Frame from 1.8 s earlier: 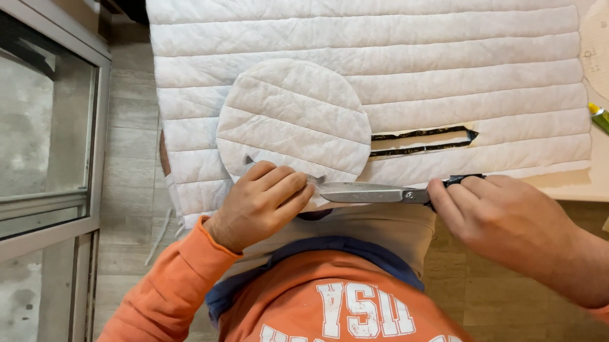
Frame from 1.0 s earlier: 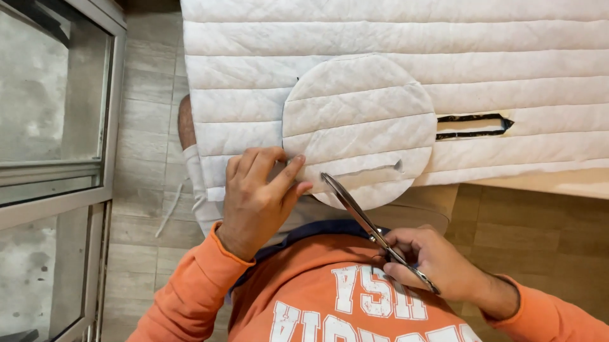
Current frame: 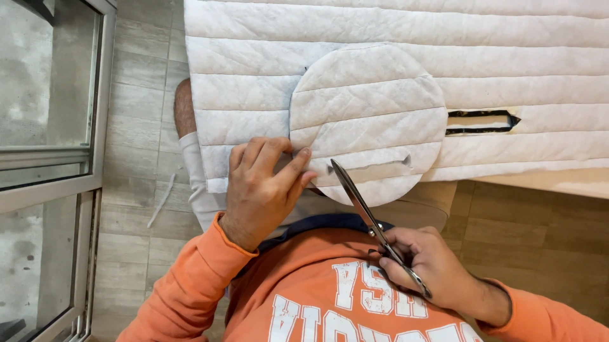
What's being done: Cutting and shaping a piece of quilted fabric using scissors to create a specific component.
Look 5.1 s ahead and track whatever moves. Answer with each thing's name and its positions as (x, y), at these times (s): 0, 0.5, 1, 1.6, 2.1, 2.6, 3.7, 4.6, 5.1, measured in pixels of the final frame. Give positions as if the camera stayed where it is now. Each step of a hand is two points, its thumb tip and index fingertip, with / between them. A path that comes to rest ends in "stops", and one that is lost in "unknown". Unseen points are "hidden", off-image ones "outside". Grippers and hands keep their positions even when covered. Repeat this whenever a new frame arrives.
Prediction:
round white quilted fabric piece: (368, 123) (368, 123) (342, 131) (303, 148) (314, 150) (315, 147) (318, 156) (307, 158) (314, 157)
large metal scissors with black handles: (376, 230) (450, 207) (457, 206) (403, 220) (386, 185) (379, 183) (415, 205) (394, 181) (413, 173)
left hand: (317, 168)/(307, 154) (333, 201)/(286, 147) (251, 131)/(314, 59) (330, 72)/(342, 64) (324, 104)/(320, 103) (326, 101)/(324, 104) (335, 118)/(327, 133) (334, 139)/(321, 123) (328, 108)/(325, 118)
right hand: (378, 257)/(383, 259) (444, 238)/(443, 221) (450, 236)/(451, 222) (402, 250)/(399, 237) (394, 227)/(390, 218) (387, 218)/(382, 213) (436, 221)/(440, 217) (429, 191)/(423, 191) (435, 182)/(437, 177)

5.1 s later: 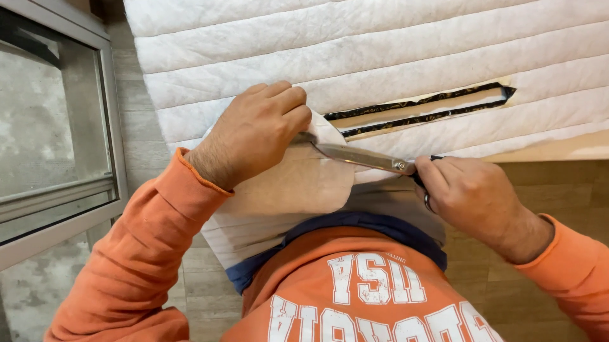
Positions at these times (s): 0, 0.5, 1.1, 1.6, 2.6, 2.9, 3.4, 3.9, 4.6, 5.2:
round white quilted fabric piece: (287, 168) (295, 168) (300, 164) (303, 163) (299, 170) (300, 169) (300, 168) stops
large metal scissors with black handles: (400, 165) (410, 179) (380, 207) (376, 205) (403, 161) (402, 158) (393, 148) (381, 143) (392, 142) (394, 138)
left hand: (294, 116)/(292, 127) (298, 113)/(293, 136) (303, 113)/(301, 132) (309, 115)/(304, 133) (316, 120)/(302, 131) (317, 125)/(302, 133) (316, 126)/(303, 128) (320, 124)/(307, 126) (268, 130)/(272, 135) (289, 155)/(277, 144)
right hand: (425, 171)/(426, 165) (426, 207)/(425, 190) (396, 238)/(388, 239) (388, 235)/(380, 237) (433, 167)/(434, 168) (425, 160)/(436, 153) (413, 151)/(430, 145) (399, 144)/(413, 134) (407, 147)/(422, 129) (413, 135)/(424, 125)

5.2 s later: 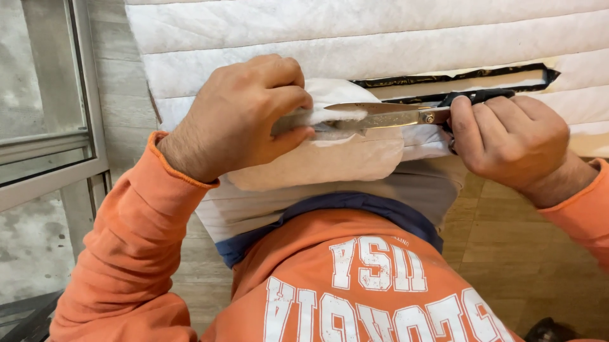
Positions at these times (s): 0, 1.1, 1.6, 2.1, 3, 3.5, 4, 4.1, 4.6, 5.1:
large metal scissors with black handles: (428, 117) (404, 119) (402, 124) (400, 122) (385, 120) (386, 118) (383, 113) (384, 111) (387, 111) (362, 111)
thin white strip of batting: (328, 115) (326, 116) (317, 120) (315, 119) (307, 117) (305, 112) (305, 107) (305, 106) hidden hidden
left hand: (308, 127)/(296, 112) (295, 105)/(286, 108) (277, 113)/(291, 104) (263, 106)/(269, 117) (273, 108)/(261, 114) (270, 101)/(260, 112) (269, 99)/(263, 111) (269, 97)/(261, 109) (268, 92)/(263, 105) (270, 97)/(263, 111)
right hand: (452, 116)/(465, 105) (425, 125)/(448, 109) (423, 120)/(444, 118) (416, 122)/(438, 115) (405, 123)/(425, 108) (404, 127)/(432, 118) (399, 123)/(428, 108) (401, 122)/(432, 109) (418, 117)/(441, 109) (378, 112)/(415, 110)

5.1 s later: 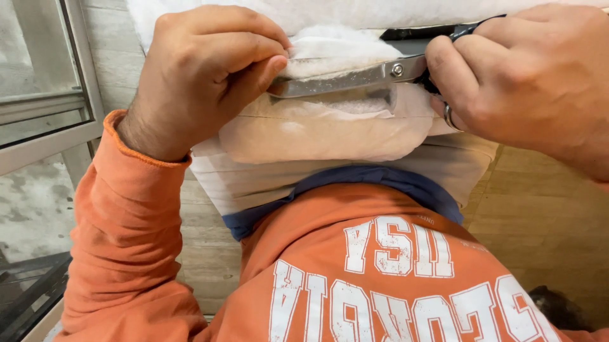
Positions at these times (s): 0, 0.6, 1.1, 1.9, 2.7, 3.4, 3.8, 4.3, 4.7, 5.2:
round white quilted fabric piece: (328, 99) (326, 100) (330, 124) (330, 124) (359, 132) (334, 123) (313, 47) stops
large metal scissors with black handles: (397, 69) (387, 73) (437, 86) (428, 85) (499, 149) (495, 167) (513, 163) (551, 101) (515, 120) (465, 147)
thin white strip of batting: hidden hidden hidden (184, 172) hidden hidden hidden (125, 176) stops
left hand: (284, 47)/(274, 66) (287, 46)/(272, 69) (270, 40)/(268, 60) (200, 140)/(187, 120) (380, 91)/(362, 122) (374, 91)/(369, 102) outside (189, 150)/(194, 141) (175, 119)/(200, 100) (229, 1)/outside
right hand: (418, 72)/(467, 69) (414, 72)/(458, 73) (465, 92)/(495, 86) (475, 72)/(490, 100) (524, 158)/(525, 162) (509, 168)/(522, 162) (533, 164)/(535, 160) (546, 115)/(551, 110) unknown

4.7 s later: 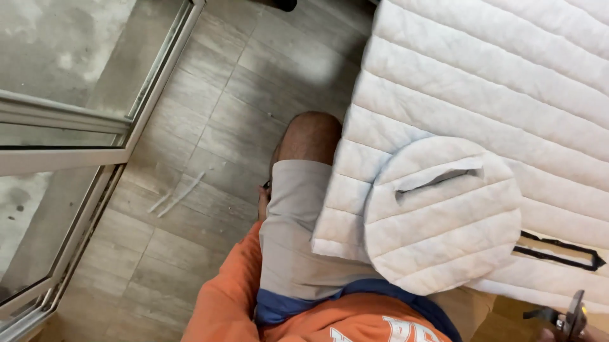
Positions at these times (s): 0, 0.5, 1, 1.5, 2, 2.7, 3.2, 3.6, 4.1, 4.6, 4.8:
round white quilted fabric piece: (442, 215) (442, 215) (453, 255) (459, 287) (429, 255) (473, 292) (481, 317) (495, 341) (484, 339) (475, 331) (475, 329)
large metal scissors with black handles: (552, 335) outside outside outside (546, 328) outside outside outside outside outside outside
left hand: (247, 191)/(269, 183) (474, 237)/(478, 212) (518, 237)/(513, 233) (558, 293)/(530, 289) (477, 243)/(475, 218) (540, 295)/(532, 285) (564, 323)/(580, 318) outside outside (555, 341)/outside (551, 338)/outside

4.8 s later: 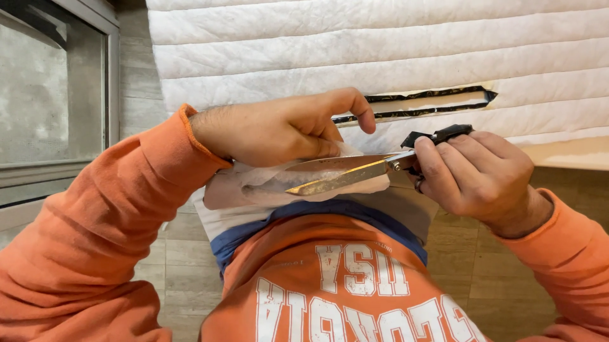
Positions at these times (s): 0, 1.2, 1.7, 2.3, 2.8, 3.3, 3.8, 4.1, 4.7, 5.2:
round white quilted fabric piece: (285, 180) (278, 152) (249, 90) (266, 93) (268, 93) (268, 93) (268, 93) (275, 96) (280, 99) (284, 105)
large metal scissors with black handles: (394, 163) (572, 136) (530, 124) (420, 183) (393, 181) (382, 174) (399, 159) (393, 146) (375, 139) (378, 141)
left hand: (335, 151)/(369, 139) (306, 100)/(326, 83) (209, 161)/(133, 130) (273, 159)/(272, 159) (304, 124)/(281, 130) (293, 129)/(281, 131) (294, 118)/(281, 126) (302, 122)/(285, 129) (310, 123)/(292, 125) (314, 125)/(302, 125)
right hand: (416, 167)/(423, 143) (538, 134)/(553, 128) (499, 153)/(490, 140) (409, 207)/(414, 192) (408, 192)/(410, 184) (406, 184)/(406, 170) (426, 163)/(426, 162) (411, 148)/(424, 136) (394, 137)/(408, 129) (394, 142)/(406, 132)

